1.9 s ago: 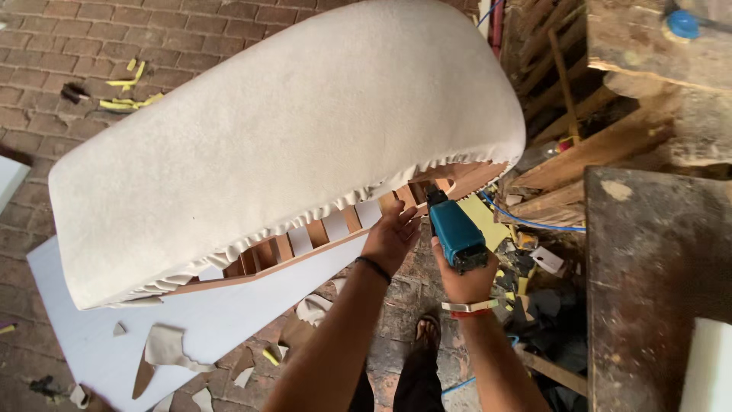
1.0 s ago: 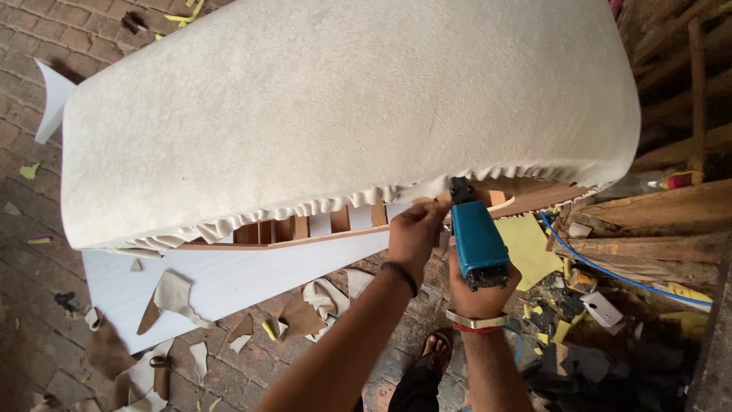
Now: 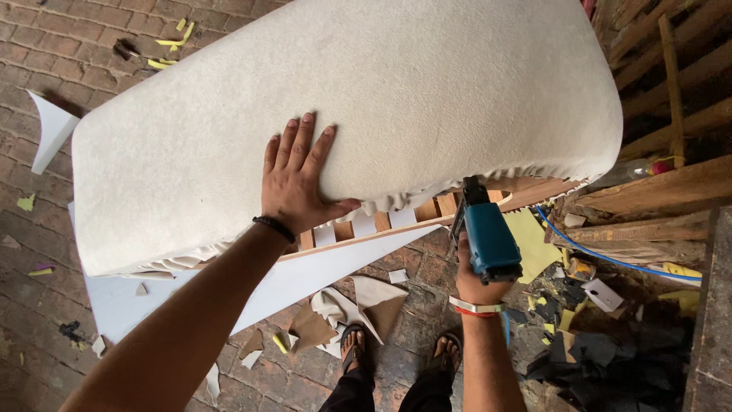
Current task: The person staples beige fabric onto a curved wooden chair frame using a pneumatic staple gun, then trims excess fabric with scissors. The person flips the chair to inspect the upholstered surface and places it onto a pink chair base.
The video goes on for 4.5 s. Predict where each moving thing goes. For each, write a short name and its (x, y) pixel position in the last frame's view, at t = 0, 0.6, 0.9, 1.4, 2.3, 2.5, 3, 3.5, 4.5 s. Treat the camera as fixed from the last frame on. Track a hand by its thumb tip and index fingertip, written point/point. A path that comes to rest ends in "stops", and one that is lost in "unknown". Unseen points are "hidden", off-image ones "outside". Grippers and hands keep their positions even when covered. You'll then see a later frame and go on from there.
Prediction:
blue pneumatic staple gun: (488, 236) (442, 255) (428, 241) (406, 253) (380, 255) (371, 251) (367, 229) (373, 212) (402, 198)
left hand: (359, 210)/(331, 126) (358, 207)/(331, 124) (352, 213)/(331, 128) (352, 217)/(332, 131) (303, 224)/(299, 155) (301, 225)/(300, 152) (293, 206)/(275, 132) (296, 194)/(275, 113) (299, 185)/(279, 101)
right hand: (461, 236)/(476, 236) (419, 261)/(432, 264) (404, 253)/(419, 255) (386, 259)/(400, 263) (361, 262)/(373, 264) (349, 255)/(362, 264) (343, 234)/(361, 224) (351, 223)/(363, 218) (377, 207)/(385, 197)

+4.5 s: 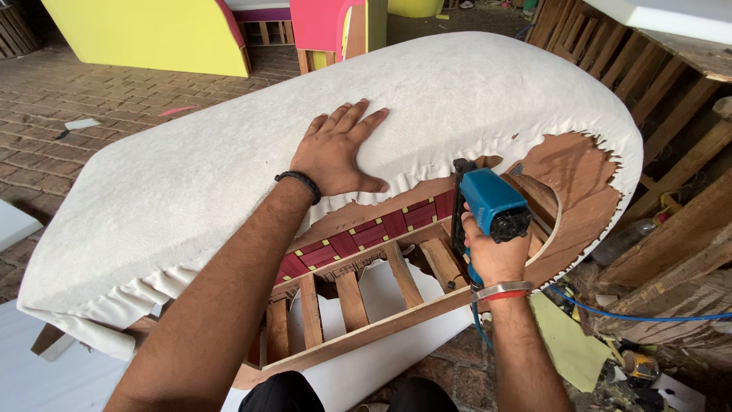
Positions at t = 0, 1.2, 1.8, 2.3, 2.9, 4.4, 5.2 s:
blue pneumatic staple gun: (491, 204) (418, 226) (393, 229) (398, 230) (356, 238) (341, 250) (341, 265)
left hand: (385, 196)/(383, 113) (384, 143)/(384, 105) (352, 203)/(365, 119) (349, 213)/(361, 122) (326, 221)/(344, 128) (301, 229)/(306, 142) (298, 228)/(309, 148)
right hand: (463, 220)/(469, 210) (396, 238)/(409, 245) (371, 242)/(386, 250) (378, 244)/(390, 247) (343, 257)/(357, 263) (331, 271)/(341, 274) (322, 281)/(331, 287)

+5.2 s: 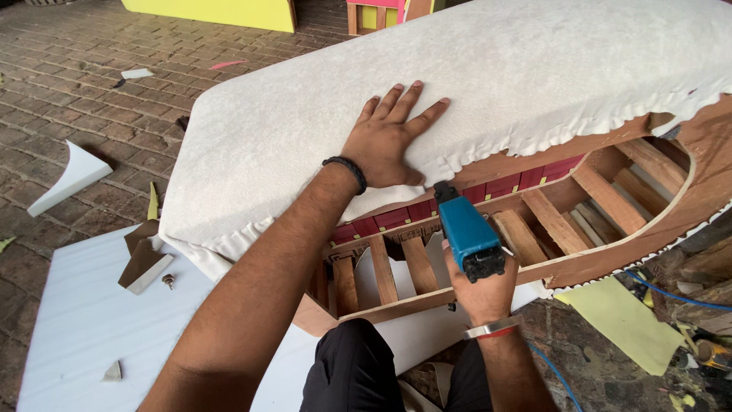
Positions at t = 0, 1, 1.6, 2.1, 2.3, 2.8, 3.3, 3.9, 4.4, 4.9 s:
blue pneumatic staple gun: (467, 231) (417, 238) (402, 231) (408, 224) (400, 225) (399, 232) (372, 234) (366, 240) (338, 245) (348, 238)
left hand: (418, 189)/(446, 102) (393, 190)/(439, 112) (378, 209)/(411, 119) (337, 173)/(347, 158) (335, 225)/(344, 226) (338, 210)/(348, 221) (334, 209)/(345, 219) (319, 211)/(322, 226) (309, 215)/(313, 225) (283, 236)/(288, 237)
right hand: (444, 245)/(454, 253) (409, 258)/(419, 254) (393, 253)/(405, 241) (398, 242)/(408, 245) (382, 243)/(395, 245) (388, 246)/(397, 230) (367, 252)/(378, 228) (362, 256)/(369, 234) (335, 262)/(344, 235) (342, 256)/(350, 245)

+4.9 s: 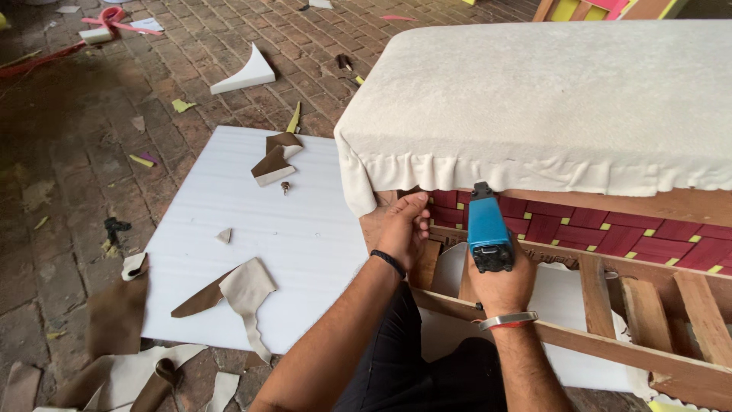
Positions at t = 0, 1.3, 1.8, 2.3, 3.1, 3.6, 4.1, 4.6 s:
blue pneumatic staple gun: (487, 229) (469, 245) (477, 251) (451, 223) (449, 237) (448, 233) (428, 219) (432, 229)
left hand: (421, 197)/(425, 200) (416, 208)/(400, 195) (454, 182)/(439, 173) (441, 207)/(444, 195) (439, 198)/(413, 183) (438, 189)/(426, 195) (433, 216)/(431, 195) (420, 190)/(410, 186)
right hand: (472, 243)/(485, 236) (444, 257)/(457, 264) (450, 278)/(460, 274) (444, 244)/(460, 216) (443, 260)/(462, 231) (440, 250)/(459, 226) (425, 236)/(445, 210) (426, 247)/(447, 223)

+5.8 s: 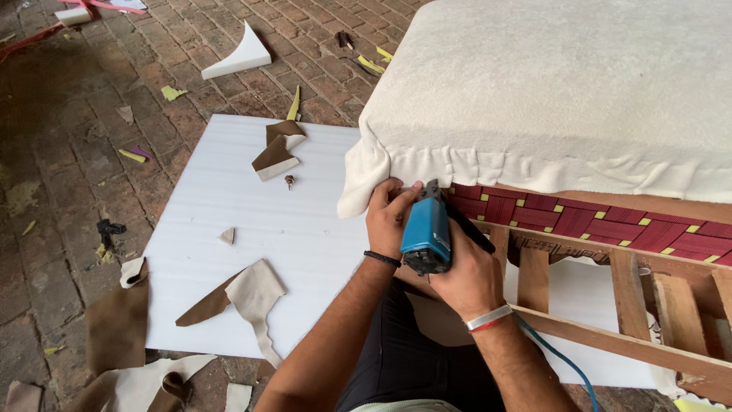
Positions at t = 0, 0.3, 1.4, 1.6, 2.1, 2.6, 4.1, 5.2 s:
blue pneumatic staple gun: (429, 229) (410, 227) (397, 222) (420, 228) (489, 241) (541, 242) (713, 272) outside
left hand: (416, 199)/(417, 185) (377, 193)/(361, 171) (370, 179)/(364, 177) (373, 185)/(360, 173) (449, 172)/(447, 143) (485, 164)/(496, 106) (635, 169)/(637, 99) (638, 179)/(635, 99)
right hand: (427, 250)/(445, 215) (410, 248)/(425, 214) (408, 253)/(418, 209) (423, 253)/(436, 215) (476, 258)/(496, 233) (522, 257)/(541, 247) (660, 285)/(672, 296) outside

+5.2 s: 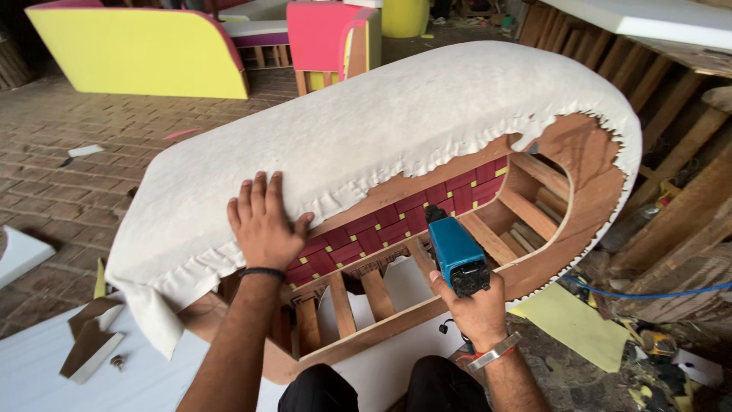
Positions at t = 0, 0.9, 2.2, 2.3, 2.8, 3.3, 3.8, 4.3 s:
blue pneumatic staple gun: (456, 251) (520, 228) (489, 236) (493, 232) outside hidden hidden hidden
left hand: (309, 210)/(272, 173) (404, 179)/(381, 150) (456, 159)/(436, 115) (457, 159)/(437, 115) (452, 173)/(429, 132) outside outside outside
right hand: (433, 275)/(443, 280) (503, 244)/(516, 240) (475, 245)/(488, 248) (477, 244)/(490, 246) outside unknown

